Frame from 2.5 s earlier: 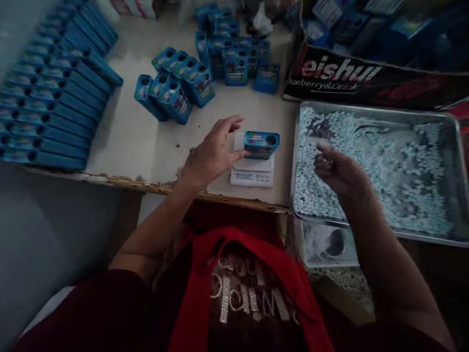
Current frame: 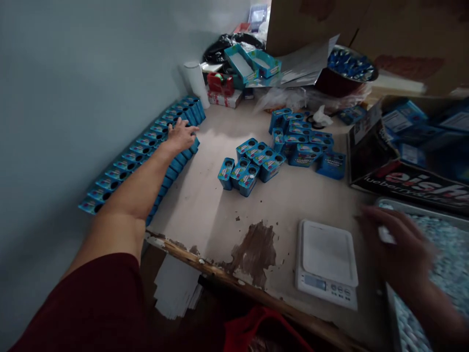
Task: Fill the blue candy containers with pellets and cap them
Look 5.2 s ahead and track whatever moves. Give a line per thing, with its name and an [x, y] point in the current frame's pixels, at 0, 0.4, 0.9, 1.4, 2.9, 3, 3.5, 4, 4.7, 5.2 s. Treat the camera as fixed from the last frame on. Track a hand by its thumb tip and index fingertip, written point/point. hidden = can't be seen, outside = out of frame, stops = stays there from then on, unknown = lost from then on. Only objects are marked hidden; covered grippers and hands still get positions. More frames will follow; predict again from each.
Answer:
blue candy container: [248, 179] [249, 180] [296, 209] [343, 254] [353, 262] [363, 270] [363, 275] [357, 267] outside outside
left hand: [199, 137]/[197, 133] [202, 137]/[196, 126] [206, 134]/[198, 120] unknown
right hand: [337, 211]/[329, 202] [261, 178]/[252, 174] [306, 215]/[304, 215] [377, 271]/[374, 259] [467, 315]/[448, 299] [463, 308]/[446, 298] [439, 287]/[440, 291] outside outside outside

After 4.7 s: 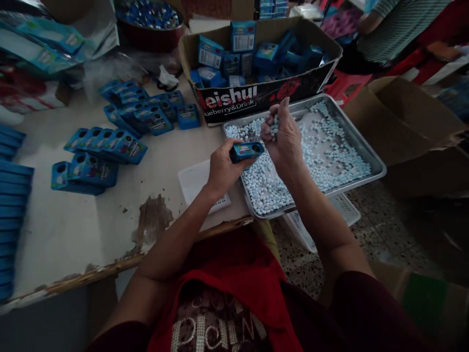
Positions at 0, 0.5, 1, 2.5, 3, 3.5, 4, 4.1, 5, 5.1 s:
blue candy container: [247, 152] [254, 152] [189, 173] [193, 176] [193, 176] [193, 176] [228, 161] [235, 154] [191, 177] [191, 177]
left hand: [253, 160]/[245, 145] [260, 161]/[252, 147] [204, 177]/[190, 165] [151, 196]/[141, 184] [158, 196]/[151, 182] [183, 188]/[166, 173] [226, 163]/[236, 157] [234, 161]/[248, 159] [185, 190]/[165, 167] [168, 194]/[146, 175]
right hand: [289, 85]/[271, 109] [290, 97]/[283, 119] [268, 159]/[272, 157] [192, 160]/[190, 153] [194, 166]/[192, 156] [212, 156]/[211, 153] [246, 147]/[243, 156] [251, 147]/[247, 152] [242, 158]/[242, 160] [240, 157]/[239, 160]

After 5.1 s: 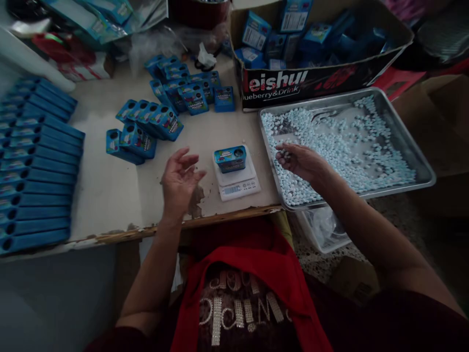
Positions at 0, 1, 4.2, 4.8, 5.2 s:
blue candy container: [120, 147] [120, 147] [224, 163] [232, 161] [232, 161]
left hand: [208, 172]/[188, 151] [178, 179]/[169, 172] [237, 168]/[234, 148] [187, 174]/[175, 157] [196, 173]/[191, 160]
right hand: [277, 146]/[278, 148] [250, 147]/[252, 142] [281, 177]/[281, 152] [315, 143]/[321, 144] [321, 146]/[324, 142]

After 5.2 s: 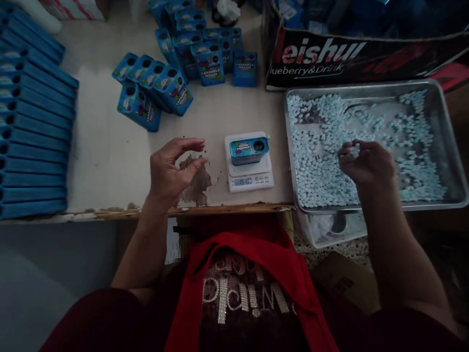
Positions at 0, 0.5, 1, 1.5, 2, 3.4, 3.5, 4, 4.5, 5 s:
blue candy container: [248, 151] [248, 149] [248, 150] [248, 150] [248, 150] [82, 41] outside [39, 39] hidden hidden
blue candy container: [139, 106] [139, 106] [139, 106] [139, 106] [139, 106] [139, 106] [139, 106] [142, 112] [213, 118] [254, 148]
left hand: [208, 159]/[204, 143] [248, 170]/[232, 135] [219, 172]/[201, 139] [208, 171]/[189, 143] [207, 169]/[191, 144] [97, 55]/[64, 5] outside [46, 23]/[30, 30] [52, 40]/[43, 34] unknown
right hand: [354, 146]/[360, 142] [318, 144]/[324, 148] [274, 129]/[273, 134] [247, 127]/[259, 139] [269, 111]/[280, 125] [200, 102]/[198, 101] [173, 106]/[166, 98] [158, 102]/[156, 107] [231, 116]/[234, 115] [286, 128]/[295, 135]

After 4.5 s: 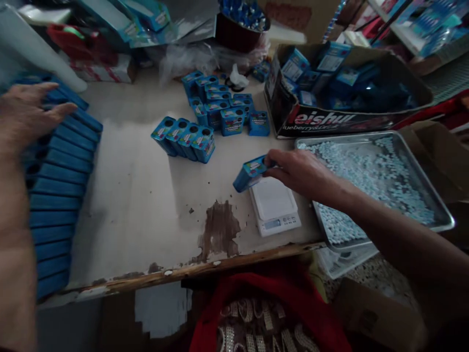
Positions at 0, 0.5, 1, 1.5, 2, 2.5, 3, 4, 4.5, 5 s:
blue candy container: [251, 173] [286, 195] stops
right hand: [266, 171]/[265, 167] [315, 179]/[323, 184] [325, 185]/[331, 189] [308, 187]/[309, 189] [296, 194]/[297, 188] [338, 193]/[345, 187] [326, 191]/[328, 185] [323, 172]/[325, 163] [325, 180]/[324, 175] [300, 190]/[303, 189]

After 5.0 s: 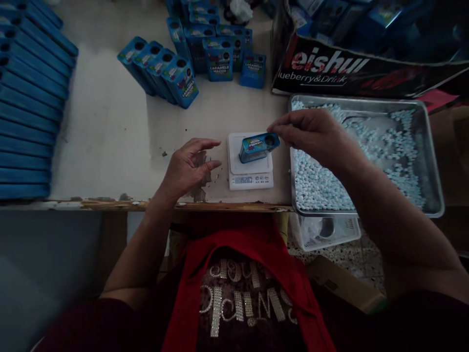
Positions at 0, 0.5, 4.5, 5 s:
blue candy container: [165, 73] [165, 73] [165, 73] [197, 89]
blue candy container: [149, 66] [149, 66] [149, 66] [174, 87]
blue candy container: [134, 59] [134, 59] [134, 59] [164, 65]
bunch of blue candy containers: [212, 43] [212, 43] [209, 40] [210, 57]
left hand: [225, 162]/[221, 145] [224, 163]/[220, 146] outside [196, 14]/[206, 10]

